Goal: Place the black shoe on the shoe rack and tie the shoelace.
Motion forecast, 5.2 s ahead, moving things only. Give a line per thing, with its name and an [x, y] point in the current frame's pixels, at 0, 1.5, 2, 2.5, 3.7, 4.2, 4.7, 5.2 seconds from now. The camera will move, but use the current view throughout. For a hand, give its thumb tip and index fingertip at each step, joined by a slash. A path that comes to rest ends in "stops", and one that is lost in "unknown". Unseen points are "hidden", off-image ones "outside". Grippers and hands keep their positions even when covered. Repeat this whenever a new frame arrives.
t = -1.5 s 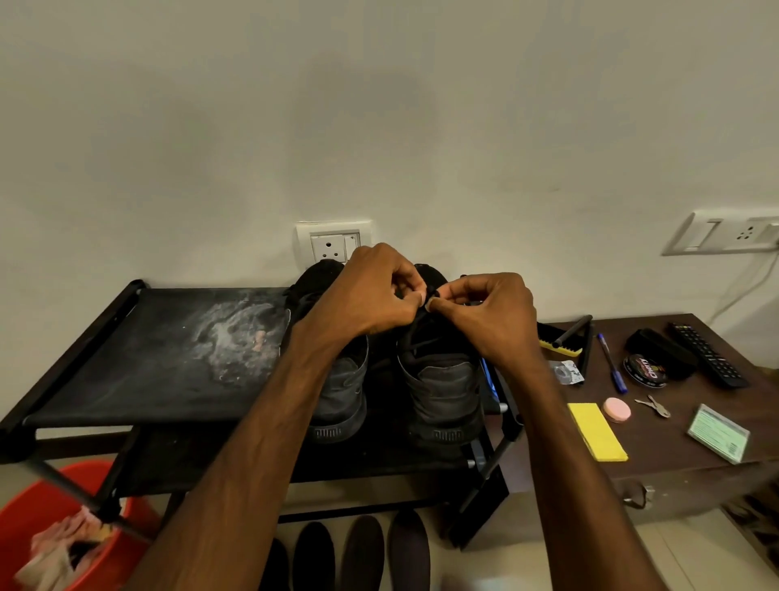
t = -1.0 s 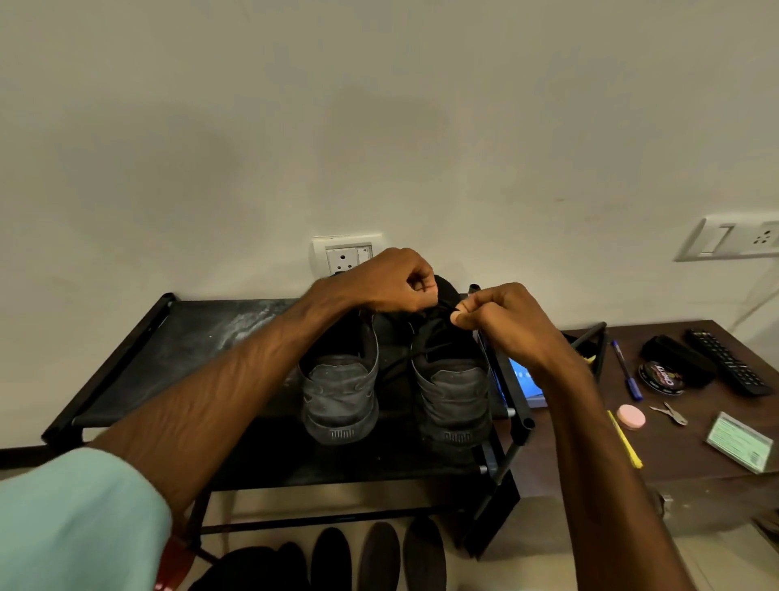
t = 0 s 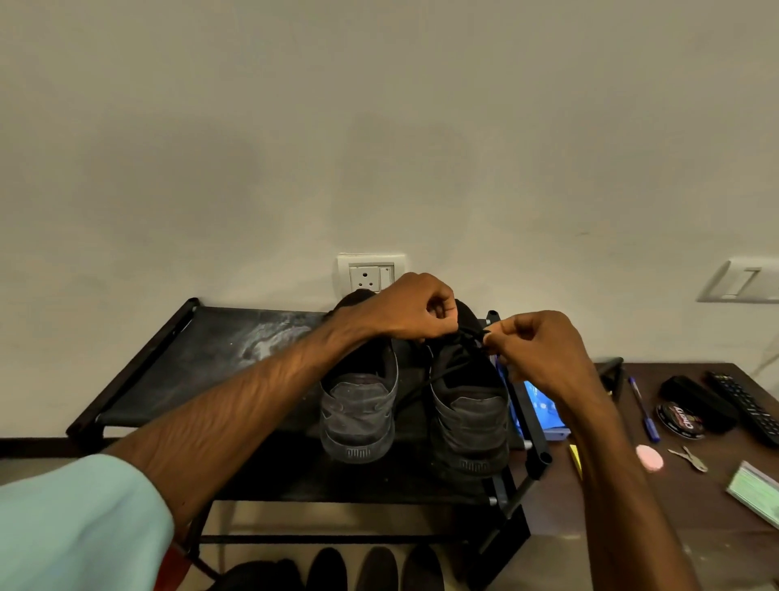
left hand: [452, 321]/[452, 324] [462, 321]/[463, 314] [466, 324]/[452, 336] [447, 342]/[448, 343] [426, 325]/[430, 327] [438, 340]/[437, 337] [406, 323]/[404, 325] [441, 340]/[441, 337]
right hand: [491, 337]/[486, 344] [447, 345]/[452, 348] [476, 357]/[458, 337] [478, 332]/[466, 335] [499, 327]/[495, 331] [474, 341]/[471, 336] [492, 337]/[482, 335] [484, 340]/[479, 343]

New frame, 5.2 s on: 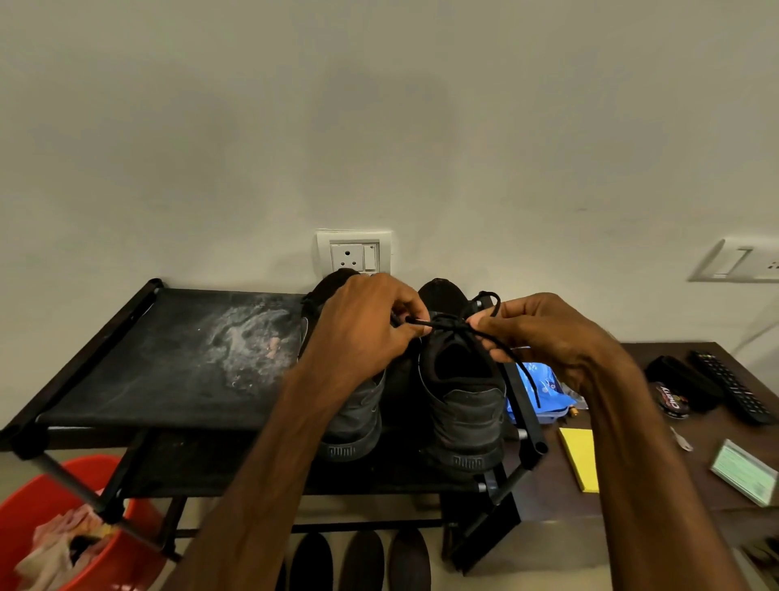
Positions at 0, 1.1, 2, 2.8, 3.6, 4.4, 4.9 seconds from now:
black sneaker with laces: [459, 383] [461, 384] [464, 387] [462, 387] [460, 384] [435, 385] [432, 385]
black sneaker with laces: [343, 375] [343, 375] [343, 375] [343, 375] [343, 375] [338, 365] [285, 370]
left hand: [431, 326]/[431, 322] [414, 319]/[416, 319] [447, 313]/[456, 309] [431, 325]/[440, 324] [410, 352]/[400, 372] [346, 355]/[304, 304] [273, 342]/[277, 302]
right hand: [477, 325]/[472, 328] [486, 322]/[479, 331] [458, 329]/[446, 317] [475, 332]/[470, 326] [480, 334]/[471, 324] [411, 353]/[404, 331] [416, 359]/[426, 323]

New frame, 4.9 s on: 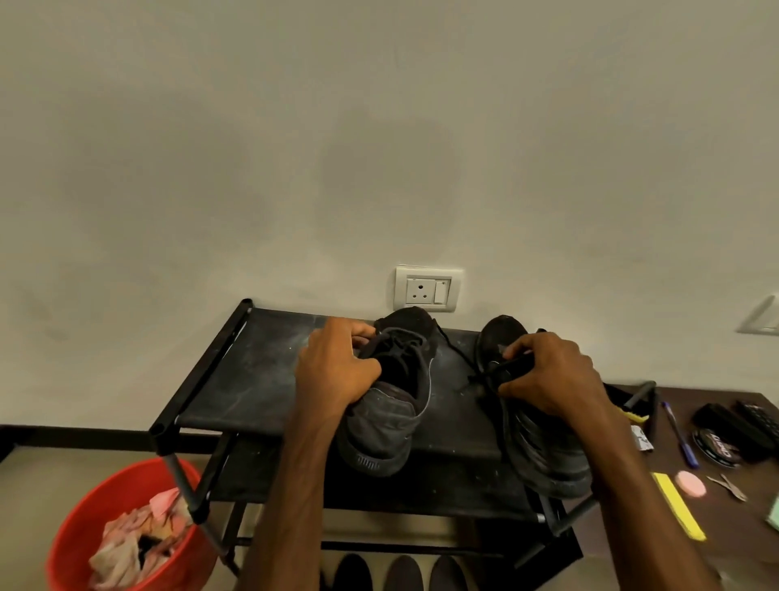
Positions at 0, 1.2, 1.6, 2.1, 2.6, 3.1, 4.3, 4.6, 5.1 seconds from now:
black sneaker with laces: [389, 392] [444, 412] [453, 415] [454, 420] [447, 416] stops
left hand: [375, 366]/[377, 331] [415, 299]/[435, 310] [438, 217]/[453, 220] [464, 129]/[483, 146] [424, 279]/[436, 282] [379, 308]/[338, 296] [448, 354]/[443, 341] [447, 350]/[453, 347] [431, 349]/[444, 352]
right hand: [500, 391]/[507, 358] [479, 313]/[468, 340] [512, 209]/[494, 215] [511, 144]/[495, 164] [484, 305]/[476, 316] [517, 334]/[514, 309] [473, 331]/[466, 332] [460, 354]/[453, 355] [472, 360]/[472, 363]

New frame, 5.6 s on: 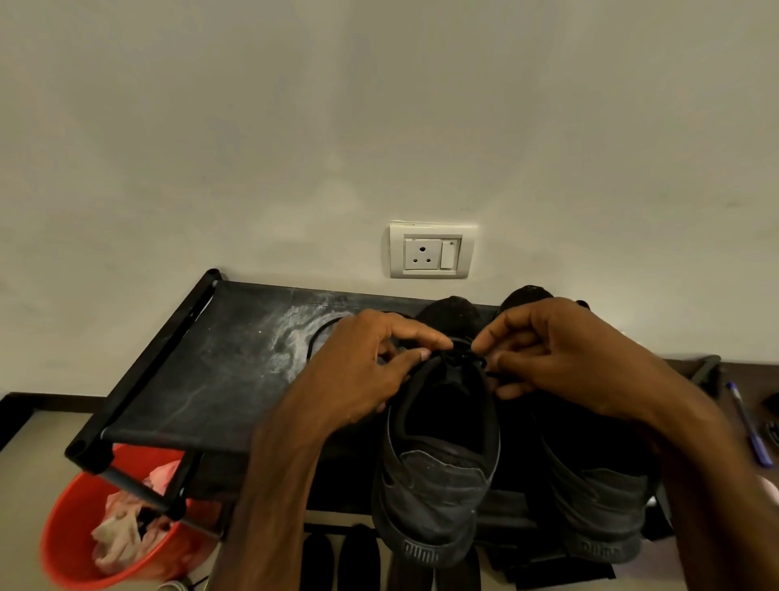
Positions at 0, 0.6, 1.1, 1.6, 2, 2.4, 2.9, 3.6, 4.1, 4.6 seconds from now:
black sneaker with laces: [438, 436] [438, 434] [437, 434] [437, 436] [437, 434] [437, 433] [436, 434] [436, 431] [438, 434] [432, 421]
left hand: [426, 351]/[451, 341] [431, 343]/[440, 347] [425, 336]/[441, 333] [436, 347]/[448, 342] [435, 335]/[438, 338] [439, 339]/[450, 332] [441, 336]/[453, 339] [428, 334]/[447, 322] [418, 360]/[430, 356] [415, 336]/[417, 330]
right hand: [497, 361]/[478, 358] [478, 355]/[467, 358] [483, 344]/[476, 352] [485, 350]/[452, 345] [473, 350]/[463, 346] [484, 341]/[473, 353] [481, 336]/[461, 333] [479, 330]/[470, 333] [494, 381]/[486, 363] [480, 351]/[479, 352]

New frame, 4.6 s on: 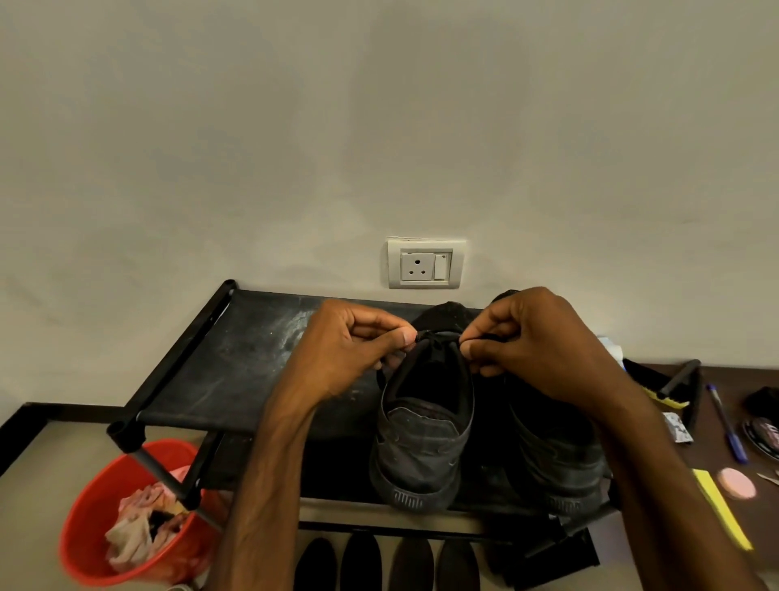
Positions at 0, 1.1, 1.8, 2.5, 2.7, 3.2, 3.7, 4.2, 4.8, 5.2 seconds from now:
left hand: [409, 335]/[411, 331] [395, 317]/[396, 329] [421, 385]/[426, 347] [438, 384]/[425, 342] [434, 358]/[438, 337] [428, 344]/[436, 332] [418, 387]/[419, 326] [411, 368]/[433, 355] [411, 357]/[430, 360] [438, 364]/[410, 355]
right hand: [466, 348]/[465, 348] [477, 341]/[476, 348] [434, 385]/[436, 357] [444, 355]/[460, 357] [427, 370]/[447, 350] [441, 358]/[464, 369] [461, 400]/[456, 372] [441, 359]/[460, 355] [447, 362]/[448, 362] [433, 361]/[461, 354]

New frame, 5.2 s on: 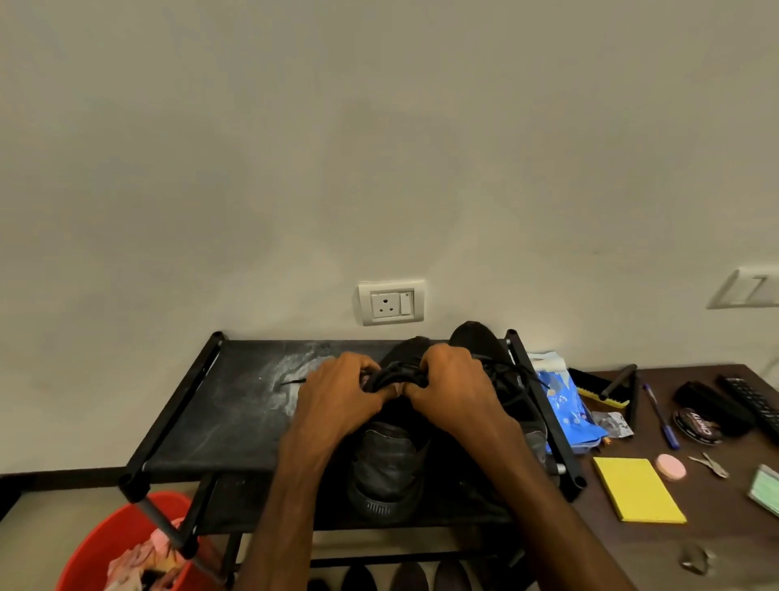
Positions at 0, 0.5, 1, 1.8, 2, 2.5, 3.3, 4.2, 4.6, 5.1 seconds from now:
black sneaker with laces: [391, 435] [395, 445] [389, 468] [389, 469] [389, 461] [393, 448] [383, 482] [385, 480] [385, 475] [387, 456]
left hand: [405, 386]/[382, 382] [375, 314]/[345, 323] [410, 130]/[419, 182] [415, 190]/[427, 175] [420, 240]/[421, 224] [406, 192]/[399, 171] [398, 34]/[397, 32] [432, 12]/[419, 9] [432, 6]/[420, 10] [423, 20]/[412, 30]
right hand: [401, 384]/[423, 376] [427, 328]/[464, 321] [436, 155]/[450, 200] [456, 295]/[449, 289] [454, 424]/[458, 402] [440, 369]/[457, 377] [402, 87]/[408, 98] [448, 48]/[428, 75] [413, 77]/[411, 97] [386, 330]/[408, 358]

